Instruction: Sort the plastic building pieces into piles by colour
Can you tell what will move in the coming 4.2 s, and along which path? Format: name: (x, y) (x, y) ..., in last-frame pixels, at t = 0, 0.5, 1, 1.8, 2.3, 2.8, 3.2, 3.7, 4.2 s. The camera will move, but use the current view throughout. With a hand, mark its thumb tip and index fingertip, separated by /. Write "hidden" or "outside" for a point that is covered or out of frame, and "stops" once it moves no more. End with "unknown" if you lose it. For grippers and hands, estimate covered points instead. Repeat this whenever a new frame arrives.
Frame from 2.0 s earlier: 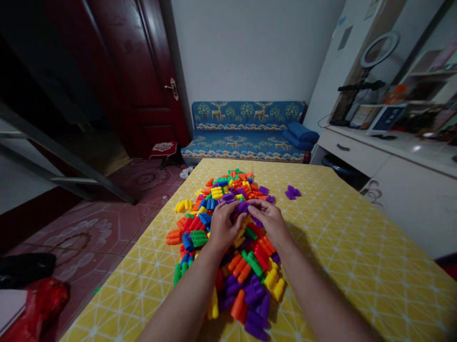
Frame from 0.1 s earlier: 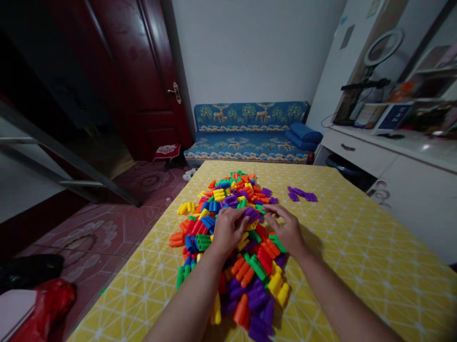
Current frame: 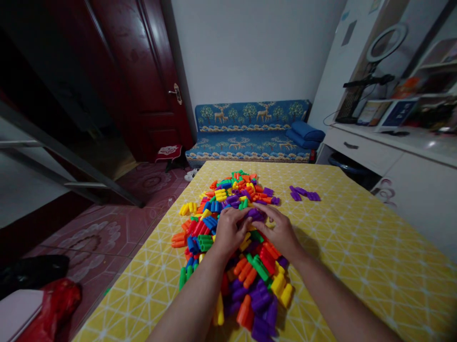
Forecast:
purple building piece: (256, 215) (306, 209) (312, 200) stops
purple building piece: (275, 200) (275, 200) (275, 200) (278, 192) (280, 189) (284, 186) stops
heap of mixed-colour building pieces: (233, 240) (233, 240) (233, 240) (233, 240) (233, 240) (233, 240) (233, 240) (230, 243) (227, 234)
left hand: (251, 219)/(254, 212) (251, 219)/(255, 219) (250, 219)/(254, 219) (249, 220)/(254, 219) (249, 220)/(254, 219) (250, 220)/(254, 220) (253, 225)/(256, 221) (325, 341)/(318, 306) (272, 246)/(270, 229)
right hand: (254, 221)/(252, 206) (309, 214)/(304, 205) (300, 213)/(299, 203) (276, 198)/(268, 190) (277, 196)/(275, 195) (273, 214)/(272, 205) (284, 217)/(279, 212) (285, 216)/(278, 215) (283, 217)/(276, 215)

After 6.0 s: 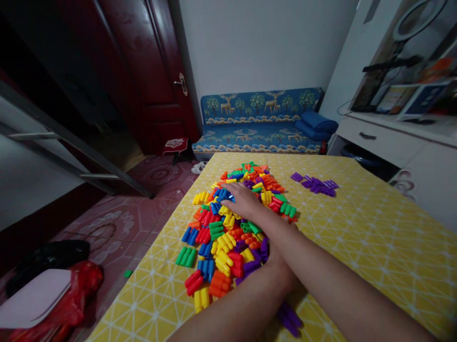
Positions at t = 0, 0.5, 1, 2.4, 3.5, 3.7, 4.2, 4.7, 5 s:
blue building piece: (224, 195) (220, 198) (247, 198) (271, 233) stops
right hand: (223, 201)/(220, 185) (221, 204)/(217, 192) (241, 200)/(238, 192) (277, 213)/(267, 201) (274, 200)/(270, 192) (273, 187)/(275, 177) (263, 189)/(265, 174) (263, 191)/(257, 180) (264, 192)/(254, 180)

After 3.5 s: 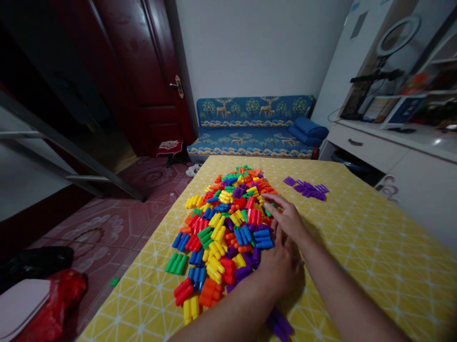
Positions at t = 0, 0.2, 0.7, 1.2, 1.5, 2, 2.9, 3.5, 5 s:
bunch of orange building pieces: hidden hidden hidden hidden hidden (261, 182) (339, 229) (336, 231) (351, 194)
right hand: (267, 204)/(264, 196) (266, 191)/(268, 181) (257, 193)/(260, 178) (257, 195)/(252, 184) (258, 196)/(248, 183) (251, 187)/(251, 182) (334, 227)/(328, 220) (319, 248)/(315, 230) (298, 193)/(304, 182)

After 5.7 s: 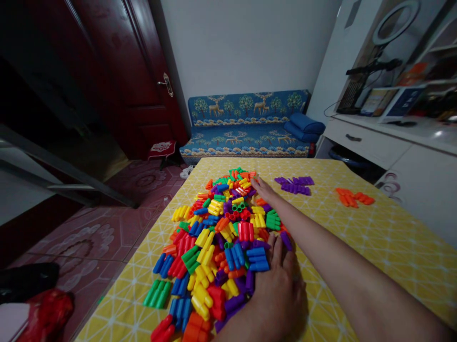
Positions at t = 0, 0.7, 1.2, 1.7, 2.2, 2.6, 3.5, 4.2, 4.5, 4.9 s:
bunch of orange building pieces: (353, 198) (353, 198) (350, 195) (335, 189) (343, 193) stops
purple building piece: (280, 184) (296, 181) (302, 179) stops
green building piece: hidden hidden hidden hidden hidden hidden (281, 230) (293, 237) (294, 249) (294, 247)
left hand: (305, 282)/(296, 247) (307, 286)/(297, 248) (304, 286)/(297, 249) (303, 286)/(296, 250) (298, 286)/(292, 245) (296, 245)/(298, 239) (276, 225)/(278, 220) (267, 229)/(266, 209) (267, 226)/(268, 217) (234, 215)/(244, 206)
right hand: (250, 180)/(254, 175) (289, 179)/(298, 174) (331, 192)/(353, 191) (322, 189)/(341, 182) (293, 219)/(301, 208) (280, 234)/(278, 213) (279, 236)/(282, 215) (300, 229)/(294, 225) (291, 231)/(288, 234) (286, 231)/(284, 234)

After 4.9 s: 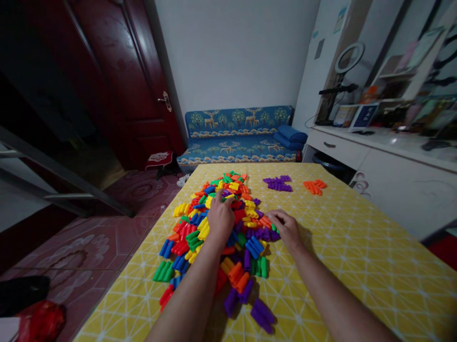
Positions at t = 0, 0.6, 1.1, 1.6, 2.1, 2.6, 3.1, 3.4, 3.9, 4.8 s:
green building piece: (275, 226) (276, 223) (276, 224) (277, 226) (279, 228) (279, 228) (278, 224) (284, 219) (295, 213) (339, 208)
green building piece: (230, 198) (233, 197) (239, 195) (254, 215) (294, 203) (301, 212) (357, 213) stops
left hand: (228, 205)/(236, 198) (235, 209)/(239, 204) (238, 204)/(243, 199) (251, 212)/(251, 205) (250, 213)/(252, 210) stops
right hand: (269, 215)/(268, 219) (267, 216)/(266, 219) (268, 215)/(267, 218) (256, 225)/(259, 204) (292, 208)/(295, 200) (300, 216)/(302, 210) (275, 223)/(278, 221) (282, 221)/(277, 211) (296, 215)/(292, 209) (340, 210)/(339, 205)

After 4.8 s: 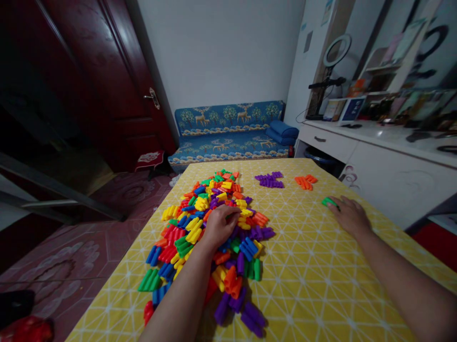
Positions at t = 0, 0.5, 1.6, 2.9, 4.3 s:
orange building piece: (260, 219) (260, 219) hidden (258, 229) (304, 223)
right hand: (330, 204)/(330, 199) (302, 205)/(309, 194) (258, 233)/(245, 220) (256, 232)/(248, 221) unknown

